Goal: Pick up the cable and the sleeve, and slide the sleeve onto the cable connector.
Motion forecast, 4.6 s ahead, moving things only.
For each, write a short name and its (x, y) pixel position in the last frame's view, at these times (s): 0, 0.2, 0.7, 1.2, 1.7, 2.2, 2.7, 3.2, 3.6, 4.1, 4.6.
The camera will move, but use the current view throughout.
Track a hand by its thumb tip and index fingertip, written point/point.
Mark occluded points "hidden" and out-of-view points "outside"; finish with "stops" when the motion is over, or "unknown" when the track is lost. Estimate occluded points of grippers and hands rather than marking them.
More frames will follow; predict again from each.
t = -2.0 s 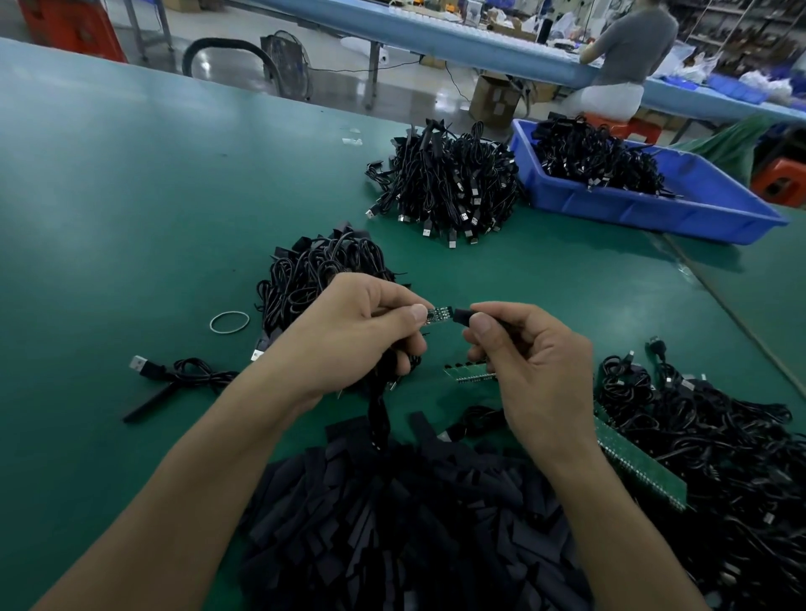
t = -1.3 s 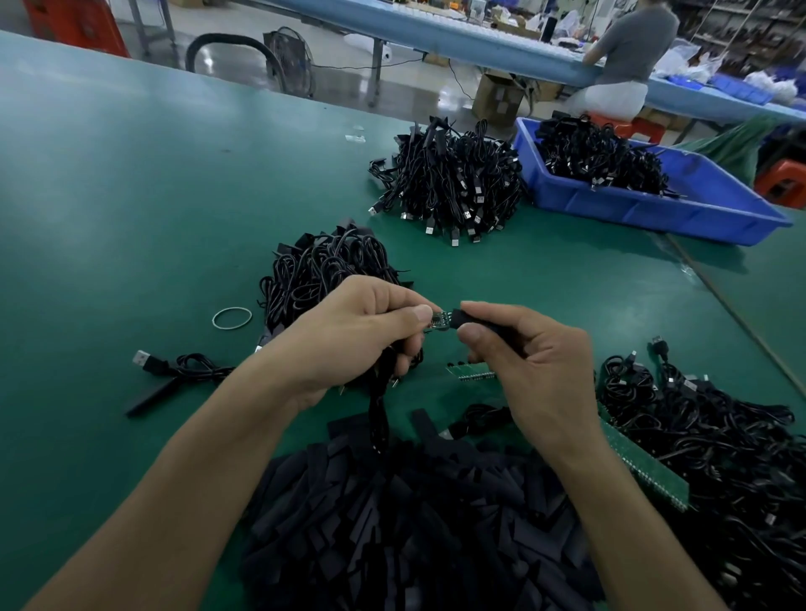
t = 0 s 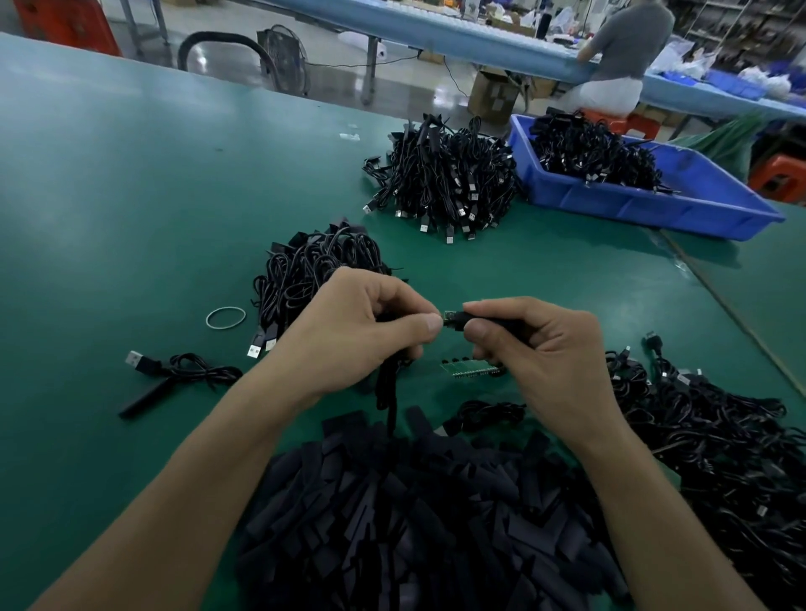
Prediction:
black USB cable with circuit board end: (389, 375) (387, 374) (385, 383) (378, 388) (371, 389) (392, 388) (422, 386) (432, 383) (437, 376) (445, 308) (344, 248)
black sleeve: (485, 324) (482, 323) (482, 327) (482, 327) (477, 333) (478, 334) (471, 296) (471, 286) (477, 282) (507, 255) (372, 206)
left hand: (435, 323)/(435, 327) (432, 323)/(432, 317) (438, 322)/(437, 317) (444, 319)/(435, 312) (436, 327)/(418, 316) (436, 329)/(424, 312) (445, 330)/(425, 309) (443, 322)/(420, 307) (456, 324)/(433, 303) (477, 347)/(451, 293) (374, 247)/(350, 213)
right hand: (470, 326)/(465, 306) (469, 321)/(463, 308) (468, 328)/(461, 313) (468, 329)/(461, 309) (466, 329)/(458, 314) (446, 338)/(446, 308) (463, 300)/(491, 260) (455, 302)/(479, 254) (468, 289)/(499, 252) (500, 263)/(526, 236) (513, 310)/(519, 260)

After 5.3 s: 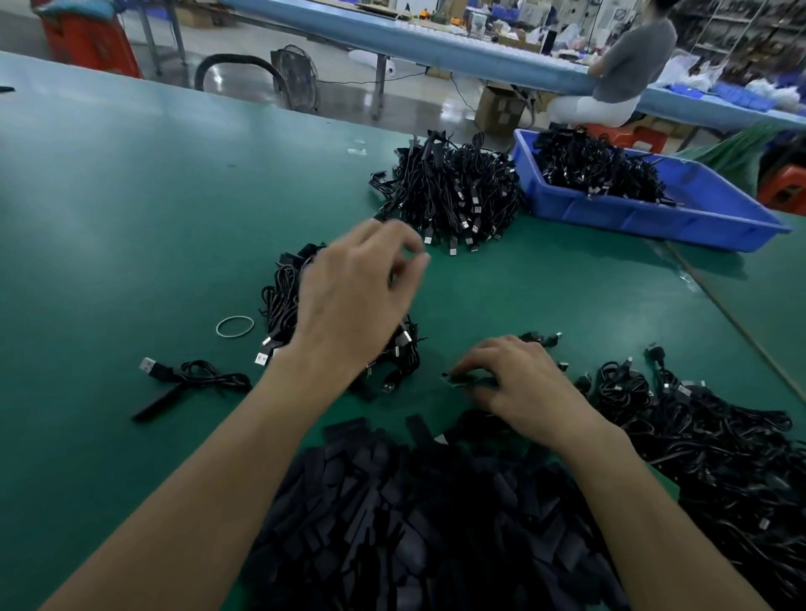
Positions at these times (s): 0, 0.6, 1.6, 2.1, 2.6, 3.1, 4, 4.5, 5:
black USB cable with circuit board end: (424, 331) (486, 389) (470, 305) (413, 283) (303, 153) (402, 233) (417, 285) (429, 314) (418, 322)
black sleeve: hidden hidden hidden hidden hidden hidden hidden (466, 412) (479, 373)
short green circuit board strip with cables: (469, 378) (496, 359) (555, 274) (512, 279) (513, 306) (427, 397) stops
left hand: (423, 253)/(413, 252) (486, 360)/(469, 366) (406, 260)/(409, 266) (301, 207)/(300, 219) (279, 159)/(306, 150) (386, 236)/(406, 227) (415, 282)/(418, 275) (415, 298)/(426, 309) (400, 309)/(411, 290)
right hand: (460, 388)/(446, 366) (479, 370)/(486, 364) (549, 265)/(559, 269) (514, 262)/(518, 269) (511, 312)/(519, 308) (405, 444)/(414, 414) (417, 431)/(428, 431) (439, 422)/(443, 414) (443, 374)/(442, 363)

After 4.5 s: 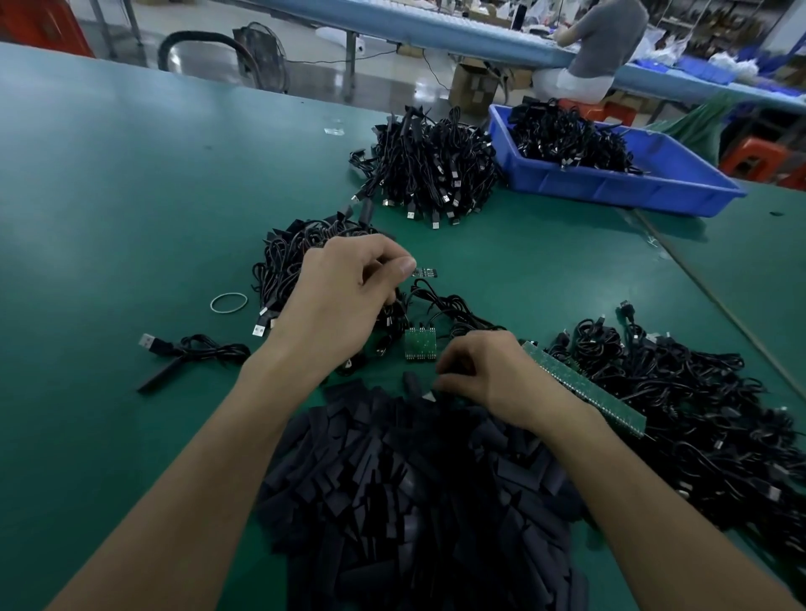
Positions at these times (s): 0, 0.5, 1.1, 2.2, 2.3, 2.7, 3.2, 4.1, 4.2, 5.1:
black USB cable with circuit board end: (418, 272) (408, 283) (414, 302) (430, 300) (432, 300) (435, 303) (434, 316) (435, 318) (434, 318) (432, 310)
black sleeve: (456, 368) (466, 330) (461, 311) (471, 307) (471, 307) (474, 308) (466, 321) (465, 319) (465, 319) (459, 300)
left hand: (405, 258)/(416, 267) (391, 271)/(399, 254) (401, 292)/(406, 289) (415, 298)/(417, 298) (417, 298)/(419, 300) (421, 307)/(423, 306) (427, 318)/(432, 321) (429, 322)/(431, 333) (429, 321)/(430, 330) (435, 311)/(434, 325)
right hand: (431, 378)/(435, 371) (433, 333)/(432, 323) (441, 313)/(444, 299) (456, 308)/(462, 295) (456, 309)/(462, 295) (455, 309)/(462, 294) (449, 324)/(446, 309) (447, 326)/(446, 306) (446, 331)/(446, 305) (454, 300)/(474, 273)

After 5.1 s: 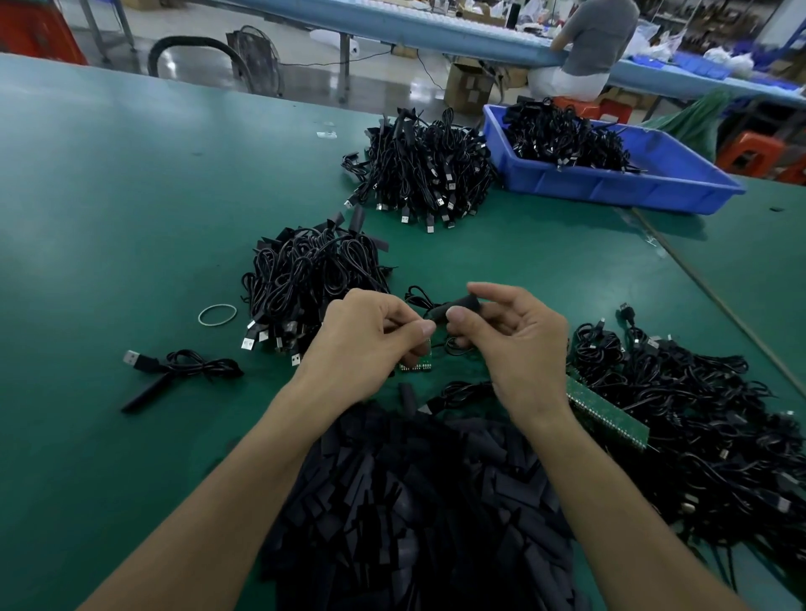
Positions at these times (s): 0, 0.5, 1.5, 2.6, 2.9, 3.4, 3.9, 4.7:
black USB cable with circuit board end: (426, 320) (425, 320) (342, 243) hidden hidden hidden hidden hidden
black sleeve: (453, 309) (452, 291) (356, 215) (366, 224) (366, 224) hidden hidden hidden
black USB cable with circuit board end: hidden hidden hidden (450, 332) (449, 338) (428, 357) (342, 259) (390, 248)
short green circuit board strip with cables: (417, 362) (417, 362) (417, 362) (452, 298) (458, 294) (464, 289) (492, 251) hidden
left hand: (429, 321)/(428, 336) (433, 316)/(440, 330) (345, 197)/(342, 228) (443, 313)/(436, 313) (439, 307)/(436, 306) (448, 298)/(447, 306) (301, 150)/(313, 142) (386, 254)/(396, 249)
right hand: (448, 310)/(469, 281) (435, 300)/(463, 257) (425, 371)/(399, 330) (465, 289)/(445, 292) (442, 306)/(450, 300) (465, 286)/(459, 295) (496, 249)/(502, 245) (385, 388)/(389, 382)

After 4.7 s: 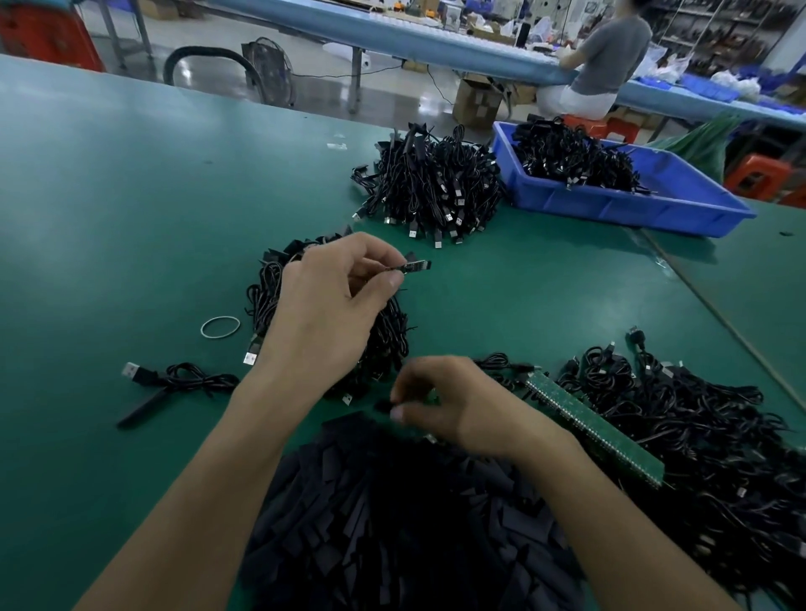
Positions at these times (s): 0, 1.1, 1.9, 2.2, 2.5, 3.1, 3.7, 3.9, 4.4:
black USB cable with circuit board end: (401, 268) (430, 305) (431, 312) (433, 318) (435, 323) (442, 314) stops
black sleeve: (387, 407) (478, 311) (480, 313) (475, 314) (475, 324) (476, 314) (474, 317) (477, 319) (481, 320)
left hand: (396, 274)/(406, 269) (419, 299)/(425, 303) (421, 308)/(428, 313) (422, 316)/(430, 317) (425, 317)/(430, 316) (438, 310)/(417, 325) (432, 321)/(430, 338) (433, 319)/(432, 340) (439, 312)/(433, 339)
right hand: (390, 410)/(393, 404) (463, 305)/(462, 296) (461, 316)/(461, 295) (462, 323)/(461, 300) (467, 330)/(460, 313) (463, 319)/(459, 301) (464, 321)/(460, 301) (467, 317)/(463, 310) (462, 320)/(456, 305)

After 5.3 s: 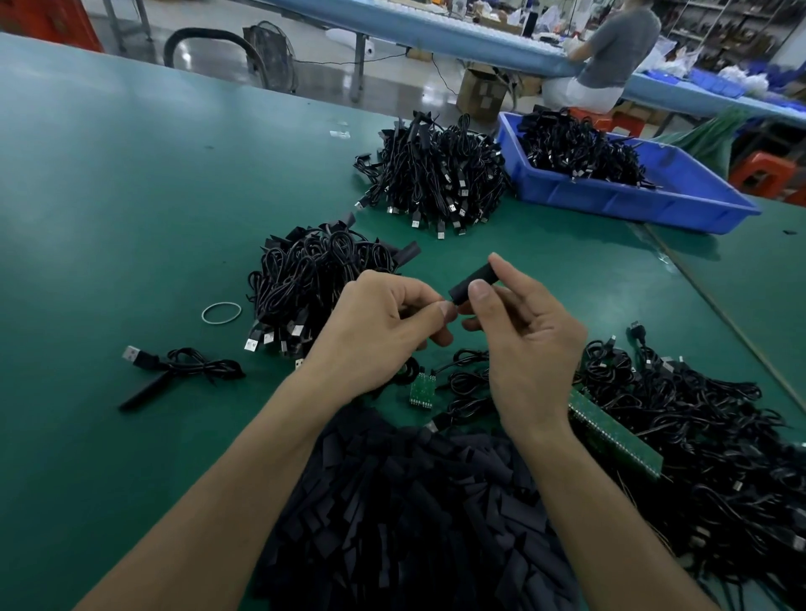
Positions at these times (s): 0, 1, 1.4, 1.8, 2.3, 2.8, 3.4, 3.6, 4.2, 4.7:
black USB cable with circuit board end: (405, 368) (409, 291) (341, 253) (336, 255) (330, 258) (330, 258) hidden hidden hidden hidden
black sleeve: (474, 283) (409, 251) hidden hidden hidden hidden hidden hidden hidden hidden
black USB cable with circuit board end: hidden hidden hidden hidden (467, 360) (470, 370) (382, 228) (391, 201) (426, 228) (425, 277)
short green circuit board strip with cables: (422, 391) (422, 391) (423, 391) (442, 342) (459, 315) (470, 304) (541, 279) (437, 364) (411, 380) (391, 391)
left hand: (447, 305)/(454, 321) (405, 277)/(405, 283) (329, 231)/(328, 223) (400, 255)/(405, 251) (469, 332)/(449, 325) (475, 323)/(463, 326) (373, 180)/(386, 190) (373, 187)/(402, 189) (414, 236)/(418, 231) (419, 270)/(419, 268)
right hand: (476, 282)/(495, 249) (502, 244)/(522, 221) (408, 417)/(404, 380) (444, 329)/(430, 325) (458, 317)/(471, 313) (480, 305)/(473, 303) (551, 252)/(562, 254) (424, 352)/(441, 352) (356, 427)/(375, 418) (460, 343)/(442, 324)

